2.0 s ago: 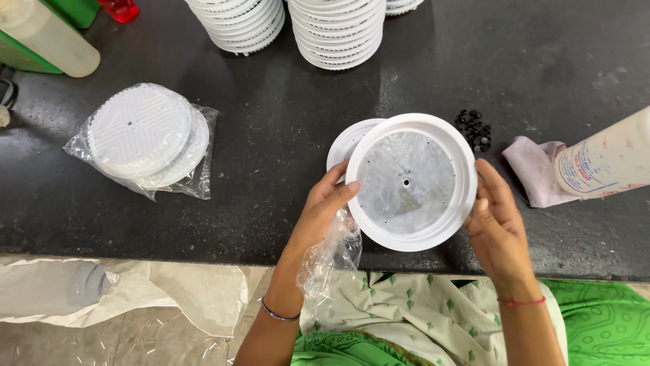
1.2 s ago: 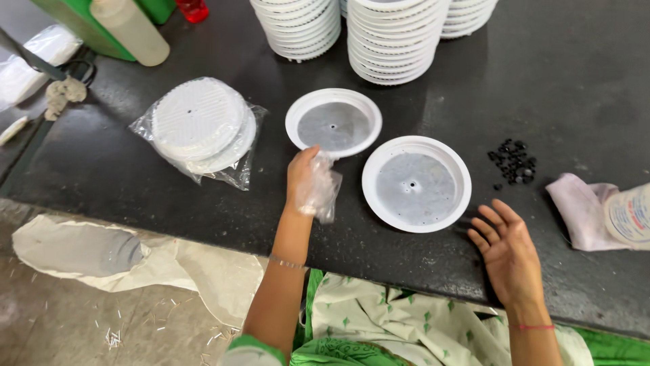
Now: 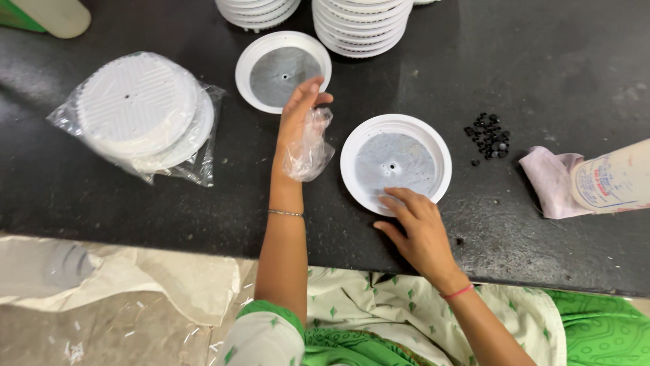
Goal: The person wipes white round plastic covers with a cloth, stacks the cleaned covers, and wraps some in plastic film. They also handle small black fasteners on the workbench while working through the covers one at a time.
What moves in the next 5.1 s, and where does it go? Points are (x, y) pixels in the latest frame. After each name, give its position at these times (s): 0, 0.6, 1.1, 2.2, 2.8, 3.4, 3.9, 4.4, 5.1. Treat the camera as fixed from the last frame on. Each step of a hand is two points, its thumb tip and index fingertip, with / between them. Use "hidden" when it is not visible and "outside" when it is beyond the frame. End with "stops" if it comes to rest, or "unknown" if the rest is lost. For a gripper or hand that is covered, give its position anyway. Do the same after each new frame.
white round plastic cover: (395, 165) (393, 177) (391, 177) (392, 176) (393, 176) (394, 176) (393, 180) (299, 59) (281, 67)
crumpled clear plastic film: (309, 147) (319, 186) (330, 188) (342, 186) (341, 186) (340, 190) (320, 191) (257, 148) (256, 141)
small black fastener: hidden hidden (477, 166) (402, 173) (402, 173) (403, 176) (404, 179) hidden hidden
left hand: (314, 89)/(320, 81) (359, 122)/(368, 143) (368, 128)/(368, 146) (374, 129)/(373, 146) (375, 128)/(373, 146) (373, 133)/(371, 145) (369, 144)/(376, 150) (294, 99)/(301, 89) (288, 105)/(290, 97)
right hand: (380, 227)/(384, 202) (454, 160)/(442, 157) (479, 171)/(487, 164) (404, 180)/(405, 170) (408, 171)/(420, 128) (406, 182)/(403, 125) (444, 158)/(459, 127) (453, 169)/(455, 163) (447, 173)/(448, 166)

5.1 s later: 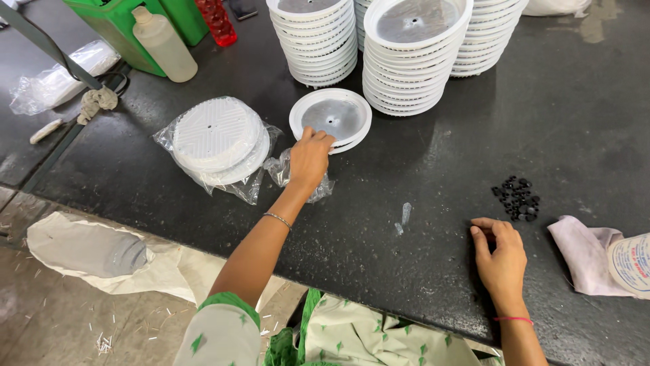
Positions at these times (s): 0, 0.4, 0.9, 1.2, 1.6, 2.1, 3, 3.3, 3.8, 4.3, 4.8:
white round plastic cover: (215, 133) (215, 133) (215, 133) (215, 133) (222, 130) (216, 121) (405, 208) (395, 212) (398, 225) (385, 219) (379, 227)
white round plastic cover: hidden hidden hidden hidden hidden hidden (418, 208) (407, 210) (416, 226) (401, 222) hidden
crumpled clear plastic film: (299, 175) (302, 175) (304, 171) (297, 181) (199, 191) (209, 188) (360, 271) (342, 269) (341, 271) (340, 259) (358, 286)
clear plastic bag: (209, 137) (209, 137) (209, 137) (209, 137) (217, 136) (207, 124) (403, 205) (395, 211) (402, 224) (397, 219) (390, 226)
left hand: (331, 148)/(333, 142) (332, 148)/(336, 140) (337, 143)/(339, 138) (319, 138)/(323, 123) (188, 129)/(190, 155) (198, 126)/(172, 128) (410, 211)/(402, 169) (393, 216)/(378, 165) (402, 216)/(399, 205) (354, 188)/(350, 186) (387, 193)/(382, 190)
right hand: (473, 230)/(475, 223) (474, 230)/(476, 224) (476, 230)/(476, 224) (478, 227)/(479, 226) (478, 228)/(478, 227) (476, 228)/(476, 225) (409, 234)/(446, 183) (409, 217)/(410, 179) (416, 224)/(416, 209) (457, 218)/(456, 221) (417, 238)/(437, 211)

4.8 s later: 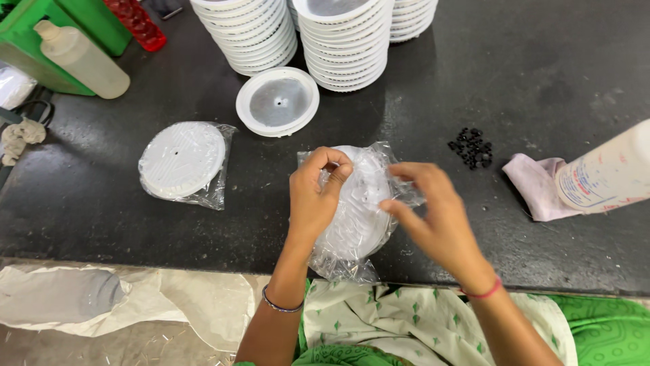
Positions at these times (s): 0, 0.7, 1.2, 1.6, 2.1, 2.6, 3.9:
white round plastic cover: (350, 201) (365, 213) (364, 210) (364, 211) (379, 202) (421, 189) (416, 190)
crumpled clear plastic film: (340, 262) (312, 250) (298, 244) (295, 232) (307, 215) (299, 189) (299, 189)
clear plastic bag: (361, 198) (379, 215) (380, 209) (382, 210) (363, 198) (319, 193) (333, 186)
left hand: (350, 166)/(345, 165) (396, 171)/(390, 169) (311, 183)/(301, 176) (315, 172)/(318, 176) (299, 169)/(303, 173) (326, 172)/(292, 139) (357, 147)/(344, 146)
right hand: (386, 203)/(399, 173) (447, 232)/(445, 237) (443, 200)/(442, 164) (433, 203)/(432, 200) (435, 197)/(430, 204) (478, 197)/(470, 203) (483, 170)/(488, 163)

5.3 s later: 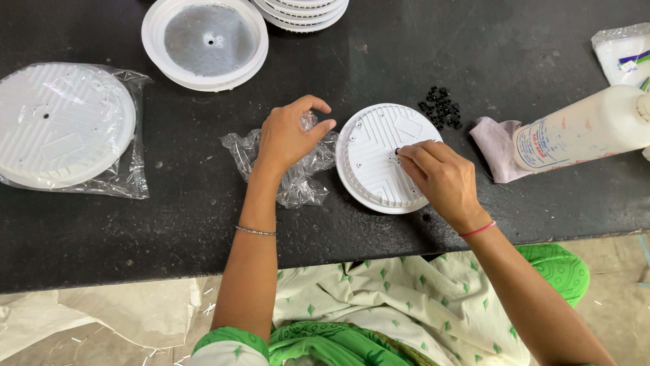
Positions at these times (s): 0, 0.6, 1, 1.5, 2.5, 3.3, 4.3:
white round plastic cover: (390, 158) (390, 158) (391, 157) (391, 159) (482, 128) (357, 108) (297, 154)
clear plastic bag: (295, 166) (295, 166) (291, 168) (291, 170) (295, 253) (323, 237) (257, 278)
small black fastener: (398, 151) (398, 152) hidden hidden (451, 137) hidden hidden
left hand: (334, 125)/(325, 111) (334, 127)/(325, 112) (333, 134)/(327, 118) (327, 136)/(334, 125) (331, 193)/(329, 178) (339, 178)/(334, 159) (265, 212)/(270, 187)
right hand: (403, 160)/(404, 153) (416, 140)/(418, 112) (399, 156)/(392, 97) (396, 157)/(388, 97) (506, 178)/(508, 169) (440, 168)/(463, 143) (417, 174)/(416, 167)

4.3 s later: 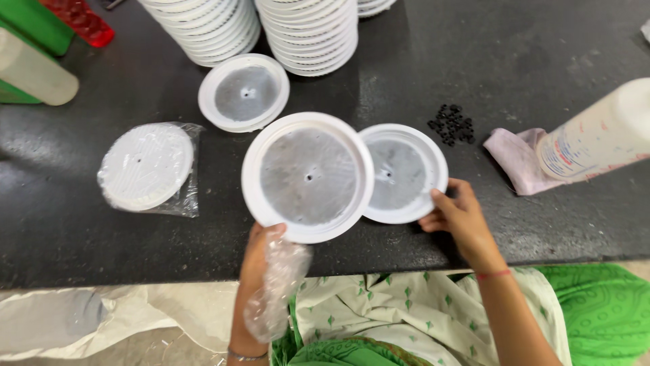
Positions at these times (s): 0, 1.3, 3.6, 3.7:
white round plastic cover: (308, 177) (381, 214) (390, 214) (390, 214)
white round plastic cover: (397, 174) (356, 124) stops
clear plastic bag: (276, 285) (318, 280) (312, 278) (310, 279)
white labelled plastic bottle: (599, 134) (599, 134) (615, 133) (612, 135)
left hand: (281, 227)/(290, 207) (335, 222)/(335, 217) (323, 219)/(325, 207) (323, 219)/(324, 206)
right hand: (435, 190)/(438, 184) outside (635, 122)/(647, 109) (624, 126)/(634, 113)

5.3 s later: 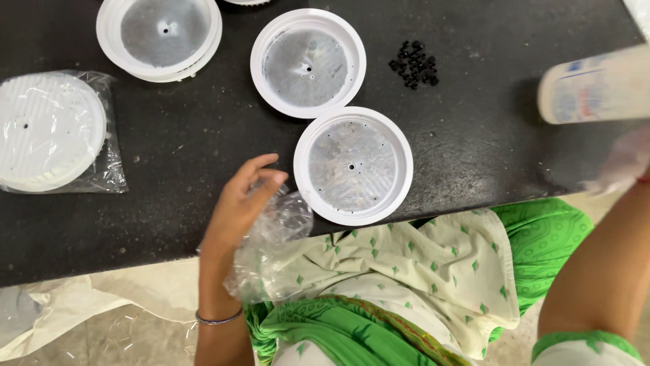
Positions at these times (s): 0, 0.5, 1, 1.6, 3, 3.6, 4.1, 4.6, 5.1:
white round plastic cover: (352, 166) (369, 167) (369, 169) (370, 172) (373, 172) (369, 172) stops
clear plastic bag: (269, 244) (271, 222) (306, 193) stops
pale pink cloth: (622, 165) (521, 192) (439, 215) (435, 195) (435, 176) (438, 207) (438, 190) (436, 185) (431, 183)
white labelled plastic bottle: (597, 89) (593, 71) stops
left hand: (279, 179)/(275, 157) (320, 170)/(308, 135) (385, 181)/(382, 146) (391, 179)/(385, 150) stops

